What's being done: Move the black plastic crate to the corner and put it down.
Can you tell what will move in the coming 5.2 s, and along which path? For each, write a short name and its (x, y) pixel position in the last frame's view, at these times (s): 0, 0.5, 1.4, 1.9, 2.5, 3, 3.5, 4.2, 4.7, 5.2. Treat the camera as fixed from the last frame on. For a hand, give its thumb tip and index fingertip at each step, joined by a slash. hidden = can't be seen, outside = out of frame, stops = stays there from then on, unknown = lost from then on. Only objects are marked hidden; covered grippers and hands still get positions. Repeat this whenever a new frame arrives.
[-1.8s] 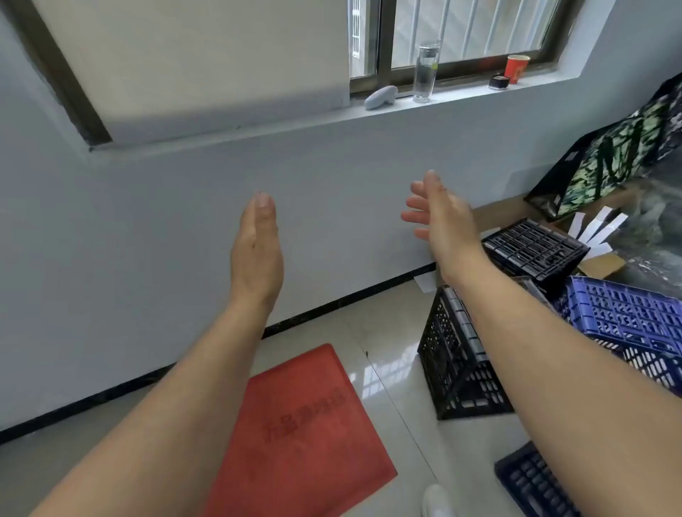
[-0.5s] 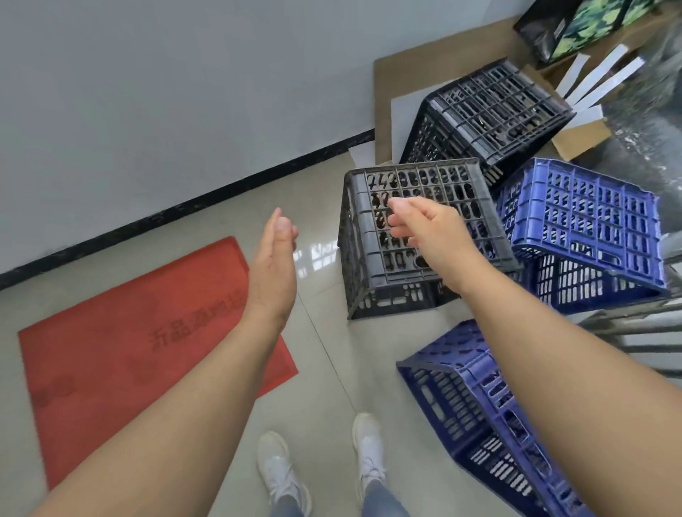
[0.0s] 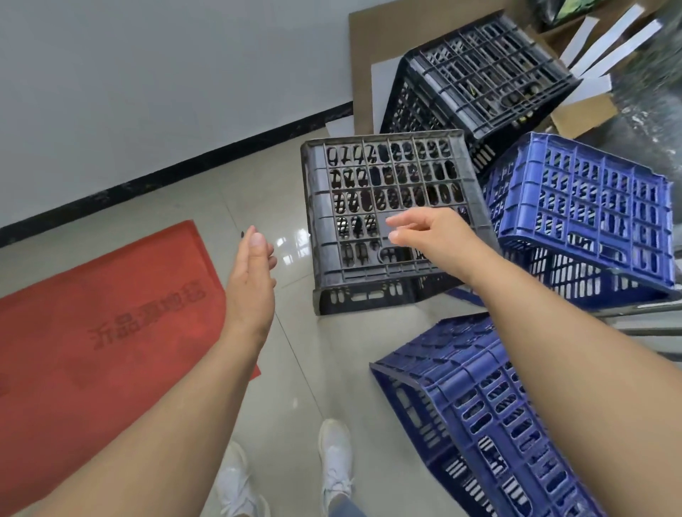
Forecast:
black plastic crate: (392, 219) (397, 218) (322, 228) (295, 221) (185, 290) (55, 371) outside outside outside outside
left hand: (255, 233)/(252, 221) (249, 257)/(250, 245) (133, 288)/(149, 279) (164, 297)/(177, 297) (40, 364)/(39, 363) outside outside outside outside outside
right hand: (386, 235)/(379, 225) (393, 278)/(385, 247) (251, 248)/(274, 221) (223, 209)/(250, 203) (220, 191)/(225, 219) (133, 251)/(144, 257) outside outside outside outside

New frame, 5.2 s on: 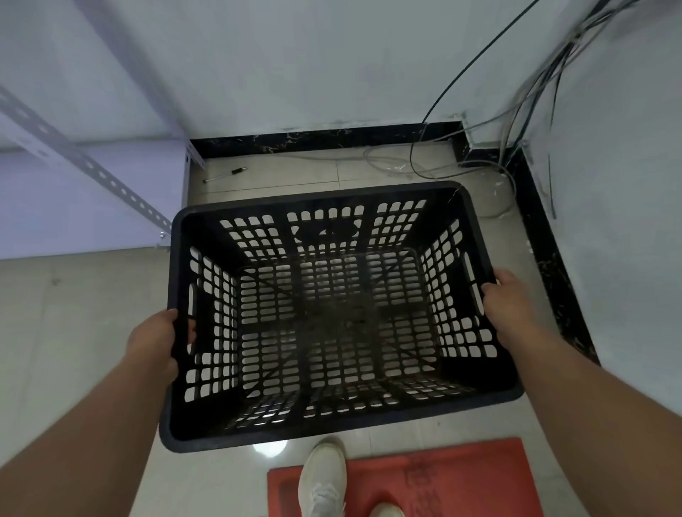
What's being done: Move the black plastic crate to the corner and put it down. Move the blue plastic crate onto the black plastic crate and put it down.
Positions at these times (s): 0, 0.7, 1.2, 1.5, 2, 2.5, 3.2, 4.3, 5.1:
black plastic crate: (336, 314) (332, 311) (333, 298) (341, 275) stops
left hand: (177, 310)/(185, 309) (185, 307)/(197, 304) (209, 309)/(198, 292) (222, 359)/(220, 342) outside unknown
right hand: (483, 285)/(479, 268) (461, 289)/(477, 264) (450, 287)/(466, 269) (439, 338)/(435, 344) (512, 516)/outside unknown

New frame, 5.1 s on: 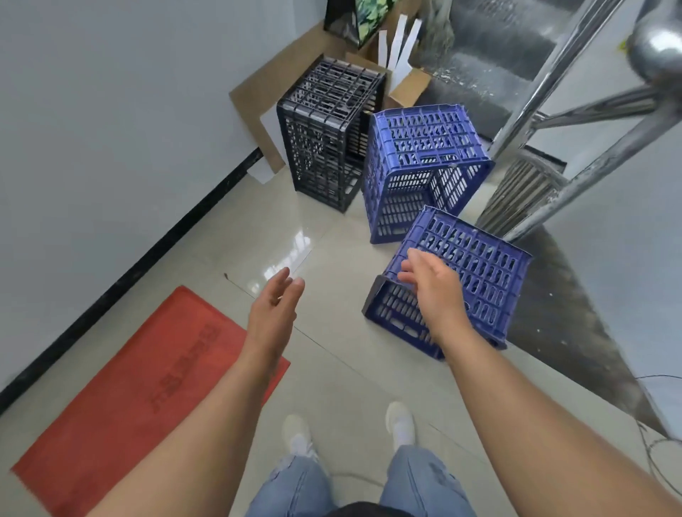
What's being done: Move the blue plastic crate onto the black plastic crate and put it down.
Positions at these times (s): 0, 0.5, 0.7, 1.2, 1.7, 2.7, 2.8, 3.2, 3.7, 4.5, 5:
blue plastic crate: (453, 282) (453, 282) (453, 282) (453, 272) (448, 276) (306, 368) (289, 380) (199, 418) (117, 421) (116, 415) (113, 416)
left hand: (299, 280)/(289, 264) (387, 282)/(374, 276) (383, 291)/(371, 286) (370, 305)/(362, 301) (357, 307)/(353, 306) (213, 428)/(209, 434) (191, 437)/(188, 440) (93, 488)/(99, 491) outside/(8, 505) (12, 502)/(35, 491) (6, 507)/(29, 497)
right hand: (413, 250)/(400, 257) (475, 257)/(464, 262) (454, 270)/(449, 265) (421, 298)/(428, 290) (413, 293)/(422, 290) (349, 287)/(346, 308) (332, 297)/(331, 316) (243, 330)/(248, 331) (168, 336)/(170, 335) (154, 339)/(159, 346) (150, 342)/(151, 350)

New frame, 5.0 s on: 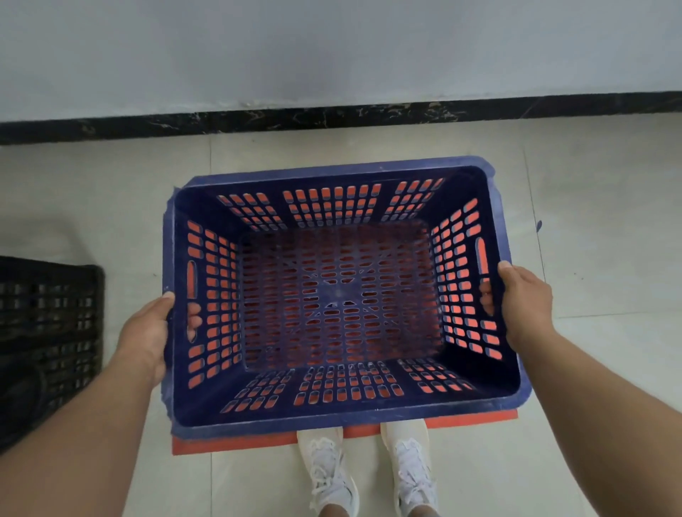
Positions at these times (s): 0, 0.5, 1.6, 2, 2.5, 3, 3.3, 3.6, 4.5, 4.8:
blue plastic crate: (341, 296) (324, 335) outside outside outside outside outside outside outside outside
left hand: (171, 292)/(195, 298) outside unknown
right hand: (500, 267)/(483, 277) (577, 217)/(553, 241) unknown

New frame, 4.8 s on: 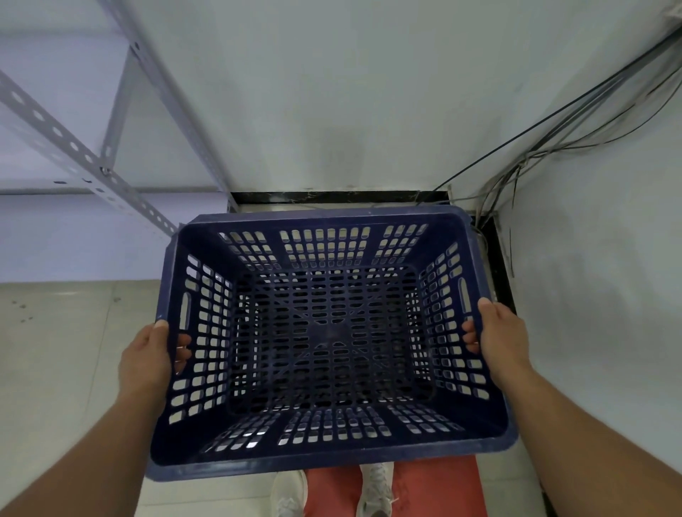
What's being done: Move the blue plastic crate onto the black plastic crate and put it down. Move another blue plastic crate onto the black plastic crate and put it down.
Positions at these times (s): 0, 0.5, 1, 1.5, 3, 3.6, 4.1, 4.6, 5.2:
blue plastic crate: (329, 339) (332, 329) (355, 305) (355, 305) (355, 305) hidden hidden hidden hidden
left hand: (163, 322)/(183, 327) (159, 323)/(152, 320) (201, 393)/(197, 368) (221, 504)/(228, 460) unknown
right hand: (481, 300)/(466, 311) (487, 299)/(497, 308) (436, 370)/(456, 354) outside unknown

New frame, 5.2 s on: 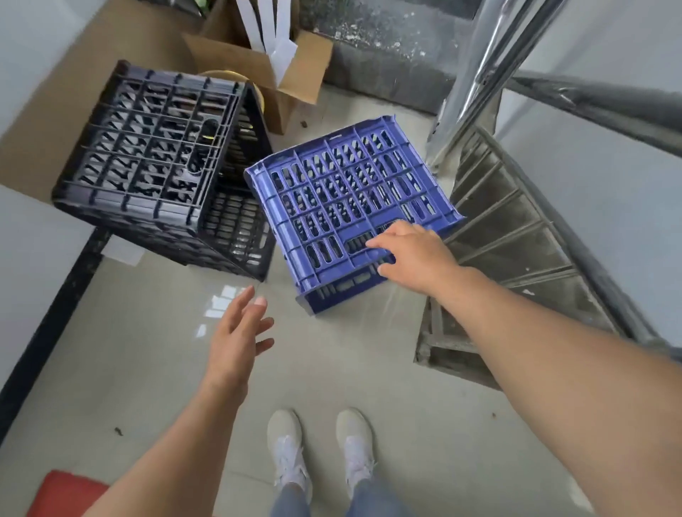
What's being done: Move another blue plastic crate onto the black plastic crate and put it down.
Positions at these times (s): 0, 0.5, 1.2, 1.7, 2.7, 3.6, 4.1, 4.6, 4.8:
blue plastic crate: (352, 208) (356, 200) (335, 260) (286, 326) outside outside outside outside outside
left hand: (261, 299)/(254, 285) (257, 323)/(251, 313) (138, 461)/(149, 443) outside outside outside outside outside outside
right hand: (379, 261)/(365, 236) (346, 274)/(350, 249) (251, 371)/(261, 340) (125, 499)/(156, 457) outside outside outside outside outside

